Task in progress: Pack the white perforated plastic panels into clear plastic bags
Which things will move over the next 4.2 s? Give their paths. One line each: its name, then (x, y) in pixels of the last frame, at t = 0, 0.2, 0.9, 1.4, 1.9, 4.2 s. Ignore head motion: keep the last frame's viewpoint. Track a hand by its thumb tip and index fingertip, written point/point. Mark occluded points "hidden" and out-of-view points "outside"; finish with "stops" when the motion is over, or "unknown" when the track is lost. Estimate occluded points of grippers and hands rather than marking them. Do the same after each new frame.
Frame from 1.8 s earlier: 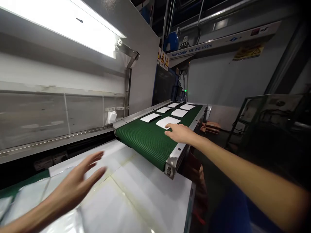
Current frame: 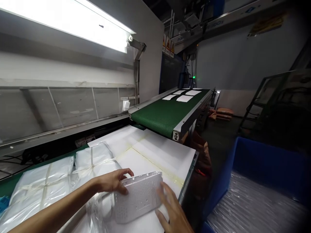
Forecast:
white perforated panel: (138, 197) (142, 199) (144, 204) (153, 187) (153, 187) (155, 201)
clear plastic bag: hidden hidden hidden (110, 178) (110, 177) (135, 190)
left hand: (127, 194)/(132, 179) (126, 201)/(134, 187) (125, 201)/(128, 191) (116, 176)/(110, 176) (114, 171)/(110, 173) (143, 168)/(145, 169)
right hand: (161, 207)/(160, 187) (160, 204)/(172, 179) (152, 217)/(149, 203) (158, 190)/(160, 191) (157, 195)/(161, 190) (161, 217)/(154, 198)

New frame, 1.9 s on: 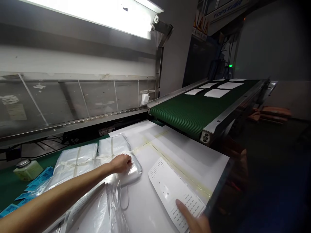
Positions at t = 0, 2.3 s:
white perforated panel: (175, 193) (174, 210)
clear plastic bag: (128, 170) (155, 192)
left hand: (132, 164)/(128, 166) (165, 170)/(167, 171)
right hand: (178, 202)/(182, 197) (185, 231)/(176, 206)

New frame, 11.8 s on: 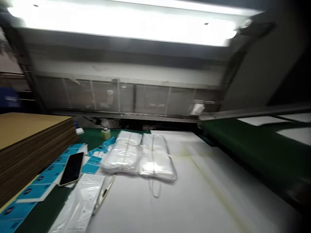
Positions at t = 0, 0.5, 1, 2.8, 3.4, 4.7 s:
white perforated panel: (297, 135) (297, 135) (282, 142) (175, 214) (186, 195) (156, 188)
clear plastic bag: hidden hidden hidden (149, 145) (153, 144) (146, 153)

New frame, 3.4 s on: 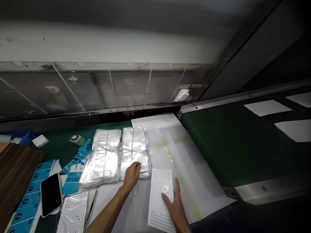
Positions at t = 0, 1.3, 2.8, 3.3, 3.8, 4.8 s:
white perforated panel: (161, 199) (129, 230) outside outside (153, 204) (158, 200)
clear plastic bag: (135, 159) (117, 225) outside outside (156, 219) (159, 198)
left hand: (141, 165)/(142, 166) (113, 225)/(119, 229) outside unknown
right hand: (165, 190)/(172, 179) (127, 232)/(126, 223) outside unknown

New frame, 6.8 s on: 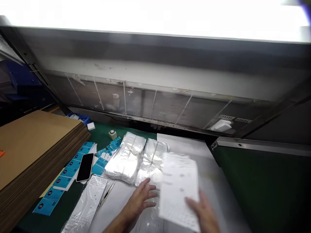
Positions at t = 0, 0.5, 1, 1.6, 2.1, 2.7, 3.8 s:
white perforated panel: (180, 192) (138, 225) (111, 225) (137, 226) outside (182, 223) (175, 215)
white perforated panel: (177, 188) (108, 219) hidden hidden hidden hidden hidden
clear plastic bag: hidden hidden hidden (153, 167) (153, 167) (157, 170) (157, 176)
left hand: (148, 185)/(151, 180) (106, 194)/(116, 188) (108, 222)/(123, 200) (134, 216)/(139, 203) (158, 187)/(157, 186) (159, 178)/(158, 178) (156, 167)/(156, 170)
right hand: (193, 190)/(194, 182) (163, 215)/(157, 206) (144, 198)/(144, 191) (150, 222)/(149, 217) (188, 232)/(191, 230) (187, 219)/(184, 210) (177, 208)/(174, 201)

